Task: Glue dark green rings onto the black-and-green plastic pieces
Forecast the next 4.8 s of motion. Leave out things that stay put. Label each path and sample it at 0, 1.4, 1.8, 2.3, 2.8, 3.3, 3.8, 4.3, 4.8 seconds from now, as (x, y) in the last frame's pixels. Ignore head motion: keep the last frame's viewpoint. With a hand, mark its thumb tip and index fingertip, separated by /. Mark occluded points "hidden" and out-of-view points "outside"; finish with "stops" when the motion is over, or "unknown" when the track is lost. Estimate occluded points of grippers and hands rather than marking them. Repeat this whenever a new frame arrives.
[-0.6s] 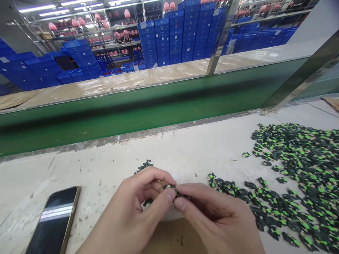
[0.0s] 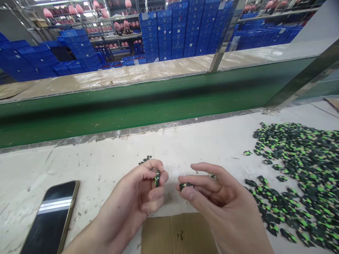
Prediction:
black-and-green plastic piece: (157, 179) (157, 193) (134, 180) (119, 171) (109, 166) stops
black-and-green plastic piece: (185, 186) (180, 183) (134, 166) (108, 156) stops
black-and-green plastic piece: hidden hidden hidden hidden hidden (194, 195) (202, 213) (193, 200) (191, 201)
small dark green ring: hidden hidden hidden hidden hidden hidden (178, 197) (185, 195) (185, 197)
left hand: (161, 171)/(159, 174) (179, 177)/(175, 190) (104, 146)/(104, 159) (111, 161)/(113, 158) (124, 214)/(127, 240) (133, 209)/(143, 227) (185, 200)/(190, 195) (191, 202)/(190, 192) (191, 201)/(196, 191)
right hand: (180, 183)/(190, 172) (192, 182)/(195, 158) (228, 174)/(218, 172) (214, 174)/(205, 175) (211, 175)/(204, 176) (189, 200)/(193, 189) (203, 213)/(207, 200) (193, 204)/(199, 198) (191, 210)/(198, 200)

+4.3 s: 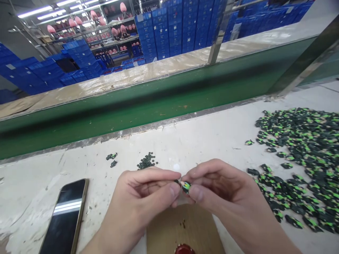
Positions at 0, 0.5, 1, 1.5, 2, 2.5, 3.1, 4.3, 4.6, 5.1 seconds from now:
black-and-green plastic piece: (185, 186) (183, 187) (185, 187) (185, 188) (187, 191) (189, 190) (189, 189) (185, 191) (185, 192) (186, 194)
left hand: (183, 189)/(182, 179) (184, 188)/(187, 177) (181, 186)/(189, 176) (180, 188)/(190, 185) (183, 191)/(180, 192) (179, 192)/(187, 195) (184, 194)/(187, 199) (181, 186)/(185, 188) (183, 189)/(187, 192) (186, 198)/(189, 196)
right hand: (185, 189)/(189, 183) (184, 195)/(189, 186) (182, 197)/(188, 182) (183, 197)/(190, 182) (184, 199)/(192, 184) (189, 188)/(195, 186) (187, 199)/(198, 191) (178, 209)/(185, 185) (177, 213)/(186, 189) (185, 198)/(188, 191)

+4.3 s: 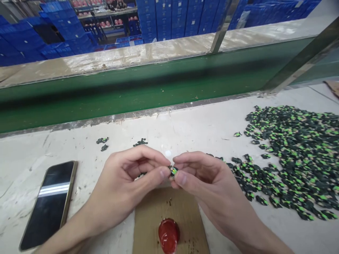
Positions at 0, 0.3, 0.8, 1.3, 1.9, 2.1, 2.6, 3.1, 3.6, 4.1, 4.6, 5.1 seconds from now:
black-and-green plastic piece: (173, 171) (173, 172) (174, 174) (171, 178) (173, 183) (173, 181) (173, 182) (170, 188) (166, 195) outside outside (185, 253)
small dark green ring: hidden hidden hidden hidden hidden hidden hidden hidden (128, 202) outside hidden hidden
left hand: (170, 168)/(174, 169) (172, 170)/(175, 173) (174, 178)/(177, 175) (171, 172)/(176, 177) (169, 183)/(175, 187) (170, 178)/(173, 185) (169, 182)/(178, 186) (169, 182)/(172, 190) (128, 198)/(130, 210) outside outside outside
right hand: (166, 187)/(174, 166) (164, 191)/(175, 170) (173, 177)/(177, 171) (172, 179)/(175, 175) (168, 195)/(175, 181) (167, 196)/(175, 180) (170, 184)/(178, 181) (168, 185)/(177, 182) (163, 198)/(166, 193) outside outside outside

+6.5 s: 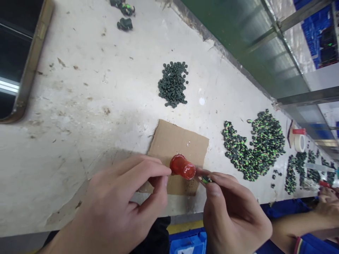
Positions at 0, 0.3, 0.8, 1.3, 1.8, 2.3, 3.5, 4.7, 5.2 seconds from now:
black-and-green plastic piece: (205, 181) (215, 182) (250, 252) outside outside outside outside outside outside
small dark green ring: hidden hidden (227, 252) outside outside hidden hidden hidden hidden
left hand: (160, 174)/(168, 180) (158, 174)/(168, 184) (212, 249)/outside outside outside outside outside unknown
right hand: (206, 181)/(213, 179) (217, 182)/(221, 178) (258, 249)/outside outside outside outside outside outside unknown

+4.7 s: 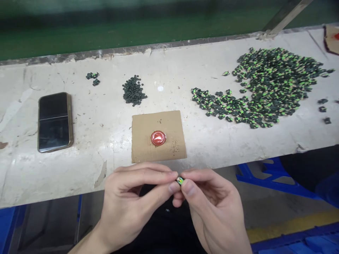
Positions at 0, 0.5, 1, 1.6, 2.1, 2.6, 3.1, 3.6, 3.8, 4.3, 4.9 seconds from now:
black-and-green plastic piece: (180, 181) (182, 189) (181, 198) (180, 180) (178, 184) (174, 179) (79, 93) (79, 86) stops
left hand: (175, 183)/(190, 183) (170, 187)/(183, 192) (170, 191)/(172, 203) (173, 176)/(181, 179) (172, 179)/(188, 178) (171, 184)/(186, 175) (78, 90)/(80, 91) (120, 107)/(121, 106) (123, 106)/(124, 107) (110, 99)/(115, 106) (114, 99)/(118, 101)
right hand: (180, 180)/(182, 179) (184, 186)/(198, 185) (174, 209)/(194, 198) (173, 185)/(185, 183) (173, 189)/(183, 185) (169, 188)/(177, 186) (193, 96)/(187, 92) (188, 92)/(185, 97) (189, 93)/(186, 96) (192, 87)/(186, 92) (191, 78)/(191, 79)

